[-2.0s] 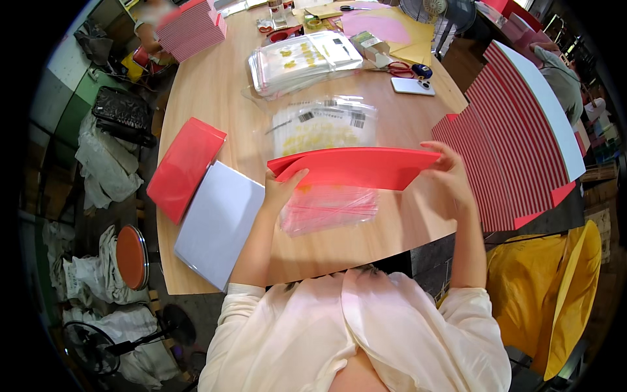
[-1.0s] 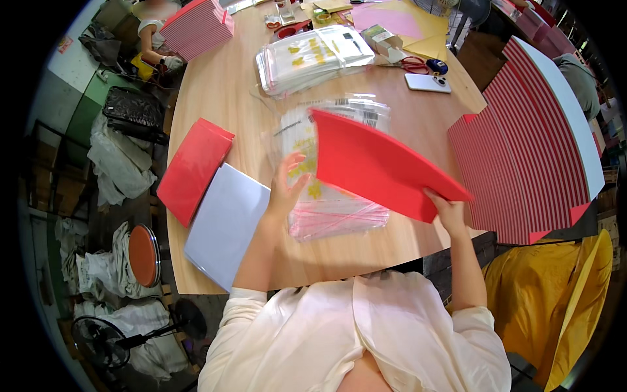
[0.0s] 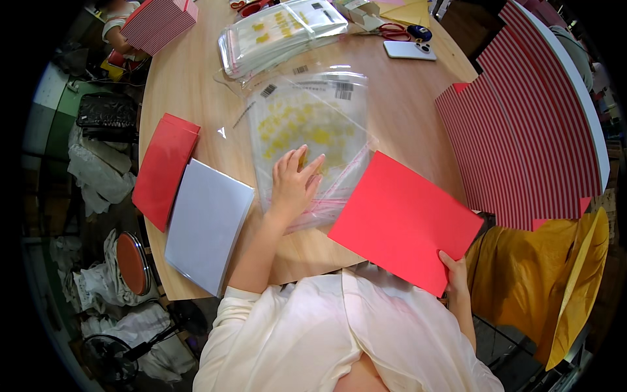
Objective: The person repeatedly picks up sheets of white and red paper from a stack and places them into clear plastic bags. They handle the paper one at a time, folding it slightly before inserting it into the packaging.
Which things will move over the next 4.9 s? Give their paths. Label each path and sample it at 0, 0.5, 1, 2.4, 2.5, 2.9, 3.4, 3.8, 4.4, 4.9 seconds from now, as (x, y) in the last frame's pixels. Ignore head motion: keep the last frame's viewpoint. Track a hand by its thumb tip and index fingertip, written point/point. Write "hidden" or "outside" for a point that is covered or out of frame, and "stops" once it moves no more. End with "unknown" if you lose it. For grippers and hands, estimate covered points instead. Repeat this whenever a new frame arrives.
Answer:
bundle of red paper sheets: (406, 220) (402, 220) (396, 220) (386, 207) (385, 208) (379, 211) stops
left hand: (319, 179)/(322, 158) (317, 182)/(316, 170) (313, 178)/(312, 169) (298, 198)/(280, 184) (299, 199)/(279, 187) (295, 204)/(270, 193) (294, 212)/(268, 200) (293, 209)/(277, 200) (291, 212)/(276, 206) (291, 214)/(280, 208)
right hand: (441, 251)/(445, 239) (439, 250)/(440, 237) (436, 246)/(437, 235) (425, 238)/(426, 228) (423, 239)/(424, 229) (417, 241)/(418, 231) (416, 244)/(417, 235) stops

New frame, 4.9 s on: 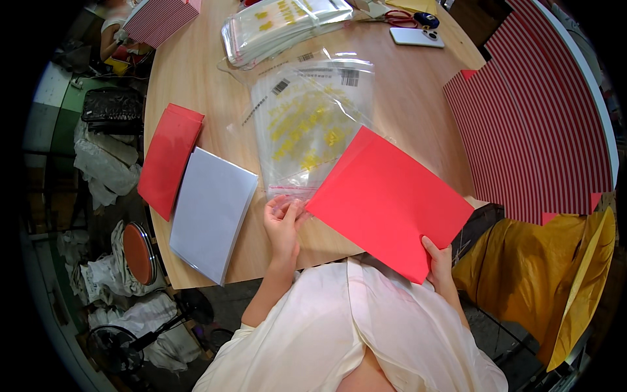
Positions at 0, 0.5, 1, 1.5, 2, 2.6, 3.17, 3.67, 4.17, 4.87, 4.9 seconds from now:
bundle of red paper sheets: (389, 203) (389, 202) (389, 201) (389, 202) (391, 199) (390, 197) (395, 192) (404, 184) (405, 180) (415, 162) (417, 160)
clear plastic bag with yellow print: (308, 137) (307, 138) (306, 137) (306, 137) (306, 137) (302, 135) (306, 131) (318, 122) (315, 120) (302, 119) (301, 118)
left hand: (295, 201)/(284, 196) (291, 200)/(278, 194) (293, 200)/(280, 195) (292, 200)/(281, 195) (300, 200)/(280, 189) (321, 202)/(307, 183) (374, 165)/(372, 126) (360, 194)/(358, 147) (356, 214)/(355, 164) (337, 172)/(350, 155) (333, 164)/(346, 147)

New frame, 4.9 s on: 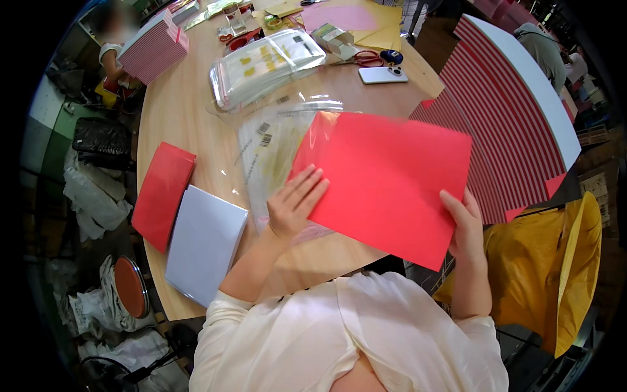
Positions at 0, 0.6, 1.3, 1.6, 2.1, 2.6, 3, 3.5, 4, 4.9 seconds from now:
bundle of red paper sheets: (384, 184) (350, 170) (325, 85) (317, 65) (314, 63) (304, 64) (301, 75) (305, 54) (307, 68) (307, 58)
clear plastic bag with yellow print: (286, 157) (237, 151) (319, 177) (316, 167) (319, 166) (325, 169) (333, 164) (315, 155) (324, 157) (323, 149)
left hand: (315, 195)/(324, 180) (278, 149)/(278, 132) (290, 138)/(288, 129) (287, 129)/(281, 118) (283, 128)/(275, 118) (280, 134)/(272, 121) (230, 97)/(231, 79) (236, 83)/(240, 64) (231, 133)/(224, 77) (280, 130)/(251, 100)
right hand: (443, 195)/(436, 175) (360, 109)/(352, 89) (363, 119)/(362, 107) (365, 112)/(368, 98) (389, 118)/(398, 79) (369, 139)/(367, 124) (372, 138)/(368, 123) (365, 130)/(360, 104) (369, 123)/(367, 113) (365, 118)/(363, 104)

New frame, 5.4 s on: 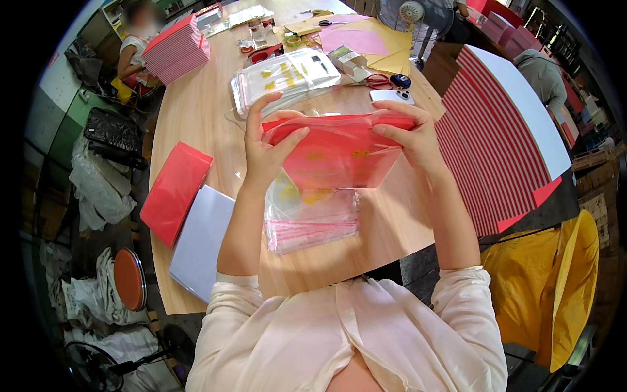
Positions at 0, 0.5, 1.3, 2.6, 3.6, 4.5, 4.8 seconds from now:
bundle of red paper sheets: (340, 148) (339, 148) (323, 126) (338, 190) (339, 198) (340, 200) (338, 193)
clear plastic bag with yellow print: (340, 152) (339, 151) (323, 127) (339, 193) (339, 201) (340, 202) (338, 195)
thin adhesive backing strip: hidden hidden hidden (347, 246) (436, 255) hidden hidden
left hand: (306, 133)/(276, 92) (306, 125)/(298, 105) (289, 125)/(282, 109) (309, 256)/(298, 243) (309, 256)/(311, 250) (309, 258)/(306, 259) (301, 234)/(293, 235)
right hand: (376, 129)/(375, 102) (381, 130)/(374, 111) (377, 118)/(365, 105) (316, 254)/(316, 249) (476, 256)/(476, 253) (392, 249)/(395, 240) (404, 218)/(408, 216)

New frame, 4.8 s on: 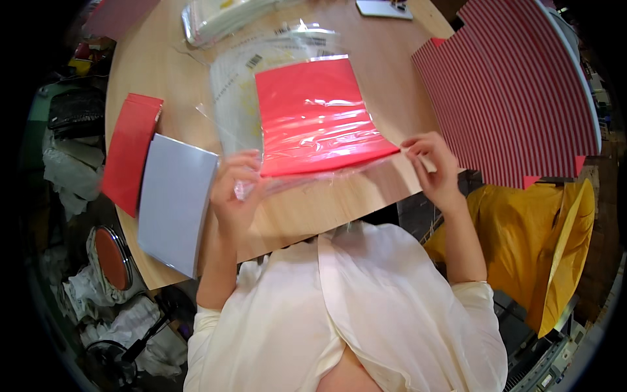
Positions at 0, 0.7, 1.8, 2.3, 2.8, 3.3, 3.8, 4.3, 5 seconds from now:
bundle of red paper sheets: (315, 118) (277, 4) (313, 149) (313, 147) (309, 142) (305, 144) (287, 138) (133, 143) (125, 149)
clear plastic bag with yellow print: (315, 121) (277, 6) (313, 152) (313, 148) (309, 142) (305, 144) (287, 138) (133, 143) (125, 149)
left hand: (269, 178)/(257, 181) outside (280, 237)/(276, 235) (278, 221)/(273, 222) (319, 230)/(325, 197) (269, 141)/(261, 136) (270, 149)/(260, 109) (102, 228)/(99, 223) (148, 188)/(128, 183)
right hand: (407, 152)/(414, 149) outside (385, 215)/(389, 211) (383, 197)/(387, 197) (340, 235)/(336, 192) (338, 207)/(339, 168) (365, 117)/(361, 92) (162, 117)/(160, 119) (157, 110)/(162, 86)

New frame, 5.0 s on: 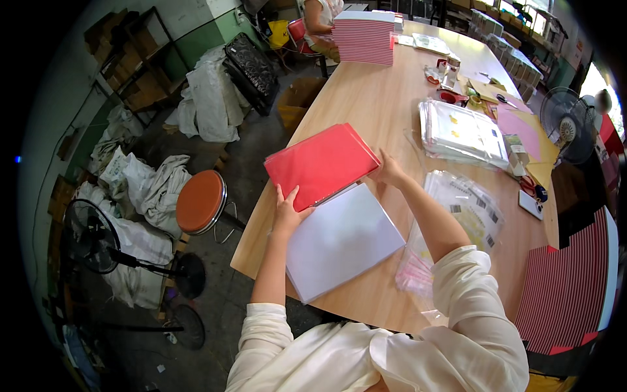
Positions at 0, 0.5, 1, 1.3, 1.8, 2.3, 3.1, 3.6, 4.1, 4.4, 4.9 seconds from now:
pile of bagged white paper: (341, 240) (341, 240) (341, 240) (331, 243) (327, 228) (338, 232) stops
bundle of white paper sheets: (609, 267) (609, 267) (609, 267) (609, 267) (609, 267) (609, 267) (609, 267) (615, 257) (615, 251) stops
left hand: (313, 209)/(296, 187) (305, 204)/(287, 179) (287, 215)/(260, 194) (272, 264)/(275, 252) (276, 245)/(273, 234) (310, 197)/(311, 179) (534, 289)/(548, 277) (582, 293)/(601, 276) (589, 283)/(605, 266) stops
right hand: (364, 165)/(373, 149) (361, 173)/(359, 155) (365, 176)/(371, 159) (372, 225)/(370, 204) (365, 208)/(364, 190) (414, 253)/(413, 231) unknown

